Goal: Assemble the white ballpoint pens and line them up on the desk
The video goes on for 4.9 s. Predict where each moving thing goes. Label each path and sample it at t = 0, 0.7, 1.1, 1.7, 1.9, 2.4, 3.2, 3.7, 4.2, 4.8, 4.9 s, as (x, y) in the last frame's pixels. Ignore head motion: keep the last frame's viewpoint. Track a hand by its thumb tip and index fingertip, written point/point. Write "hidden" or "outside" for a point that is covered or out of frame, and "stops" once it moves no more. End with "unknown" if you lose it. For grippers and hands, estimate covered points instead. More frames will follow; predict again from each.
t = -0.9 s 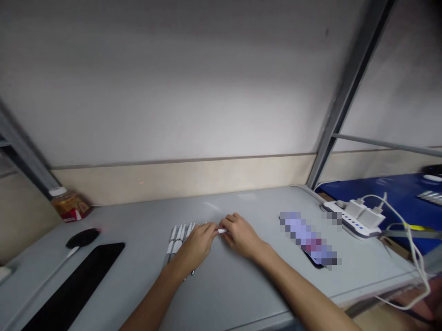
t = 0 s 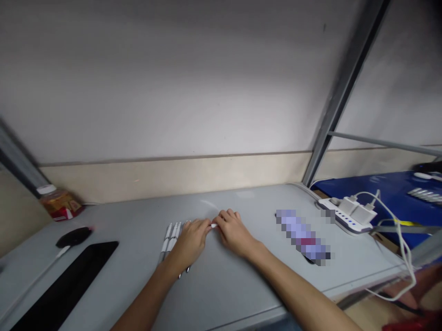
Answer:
white ballpoint pen: (212, 225) (211, 219) (207, 216) (212, 224) (212, 224) (213, 224) (213, 225) (212, 224) (210, 223) stops
left hand: (210, 226)/(211, 232) (206, 222)/(214, 219) (204, 220)/(210, 218) (210, 226)/(211, 230) (211, 227)/(212, 231) (209, 225)/(212, 229) (211, 227)/(213, 229) (210, 227)/(211, 227) (208, 226)/(209, 228) stops
right hand: (220, 227)/(215, 227) (230, 215)/(225, 214) (235, 206)/(228, 205) (218, 224)/(213, 223) (218, 224)/(214, 225) (219, 226)/(215, 223) (217, 226)/(217, 226) (220, 226)/(216, 221) (219, 226)/(216, 219) (222, 223)/(220, 217) (223, 221)/(221, 219)

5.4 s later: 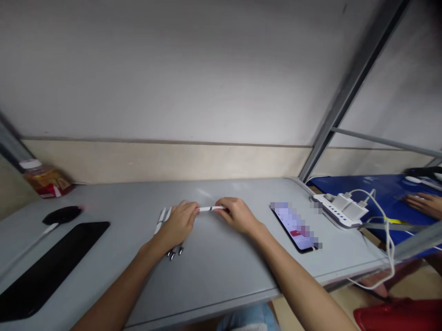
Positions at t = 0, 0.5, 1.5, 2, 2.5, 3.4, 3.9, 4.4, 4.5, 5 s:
white ballpoint pen: (204, 210) (204, 212) (224, 208) (240, 207) (239, 207) (238, 226) (239, 228) stops
white ballpoint pen: hidden hidden (177, 222) hidden hidden (194, 223) (200, 221) (202, 205) (202, 205) (200, 209)
left hand: (199, 210)/(198, 218) (197, 211)/(195, 222) (211, 211)/(211, 220) (194, 212)/(196, 213) (195, 215)/(196, 215) (200, 219)/(201, 217) (207, 214)/(208, 217) (198, 209)/(199, 212) (198, 209)/(199, 212) (193, 211)/(192, 219)
right hand: (216, 211)/(215, 210) (215, 214)/(214, 211) (228, 189)/(226, 195) (238, 186)/(239, 185) (237, 185)/(237, 186) (233, 208)/(233, 205) (210, 216)/(206, 206) (218, 201)/(220, 212) (218, 200)/(220, 214) (214, 204)/(220, 218)

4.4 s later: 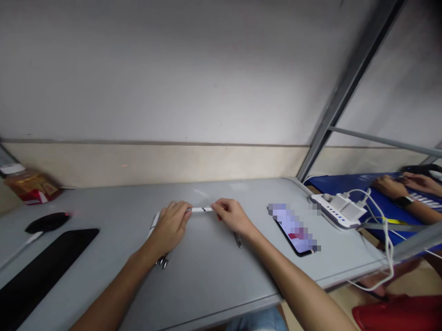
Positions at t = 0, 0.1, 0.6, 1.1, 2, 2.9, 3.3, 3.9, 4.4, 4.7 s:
white ballpoint pen: (196, 210) (196, 210) (194, 214) (191, 215) (199, 223) (199, 216) stops
left hand: (192, 213)/(193, 216) (192, 213)/(194, 216) (188, 216)/(187, 224) (187, 216)/(187, 225) (198, 223)/(198, 233) (197, 217)/(198, 225) (199, 219)/(201, 221) (197, 218)/(195, 228) (201, 223)/(203, 224) (200, 221)/(208, 216)
right hand: (213, 204)/(215, 215) (213, 204)/(215, 218) (209, 208)/(215, 223) (209, 213)/(209, 217) (210, 225)/(207, 226) (203, 219)/(204, 218) (205, 220)/(203, 218) (204, 221)/(202, 221) (210, 218)/(205, 218) (218, 214)/(209, 213)

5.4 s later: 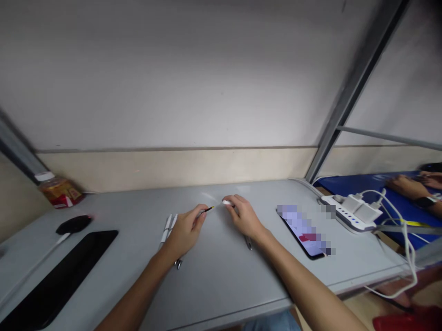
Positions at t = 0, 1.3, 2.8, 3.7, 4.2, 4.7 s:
white ballpoint pen: (209, 210) (211, 216) (210, 215) (208, 216) (220, 207) (251, 209)
left hand: (206, 214)/(210, 212) (209, 220)/(210, 223) (207, 219)/(209, 221) (203, 218)/(205, 224) (209, 219)/(210, 212) (196, 215)/(198, 215)
right hand: (229, 206)/(223, 203) (222, 219)/(218, 213) (226, 210)/(227, 217) (226, 209)/(232, 223) (235, 194)/(233, 199) (248, 186)/(247, 188)

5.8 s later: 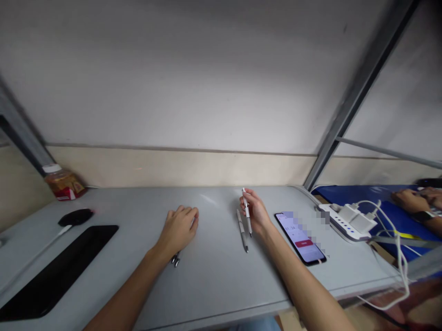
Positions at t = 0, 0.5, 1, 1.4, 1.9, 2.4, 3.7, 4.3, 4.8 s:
white ballpoint pen: (247, 211) (250, 219) (244, 227) (240, 220) (243, 220) (250, 233) stops
white ballpoint pen: hidden hidden hidden hidden (188, 236) (189, 241) (209, 215) stops
left hand: (196, 219)/(197, 223) (199, 219)/(200, 225) (201, 219)/(202, 225) (195, 220)/(196, 224) (196, 224)/(197, 227) (197, 227)/(200, 225) (203, 215)/(205, 219) stops
right hand: (243, 194)/(244, 193) (249, 193)/(246, 197) (240, 210)/(241, 213) (245, 211)/(243, 211) (247, 210)/(244, 213) (245, 211)/(243, 213) (225, 209)/(227, 224) (224, 208)/(225, 225) (225, 211)/(222, 214)

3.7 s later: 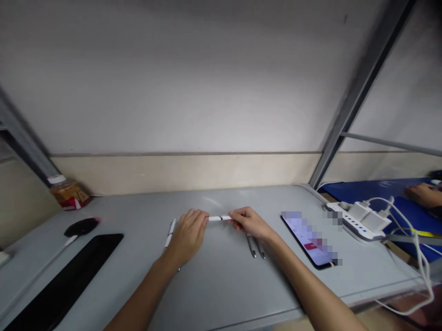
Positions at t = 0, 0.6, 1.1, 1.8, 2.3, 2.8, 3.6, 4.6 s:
right hand: (229, 212)/(233, 228) (229, 212)/(231, 229) (229, 215)/(227, 218) (228, 223)/(226, 222) (232, 221)/(226, 219) (238, 215)/(230, 212) (228, 222)/(223, 220) (229, 220)/(228, 219)

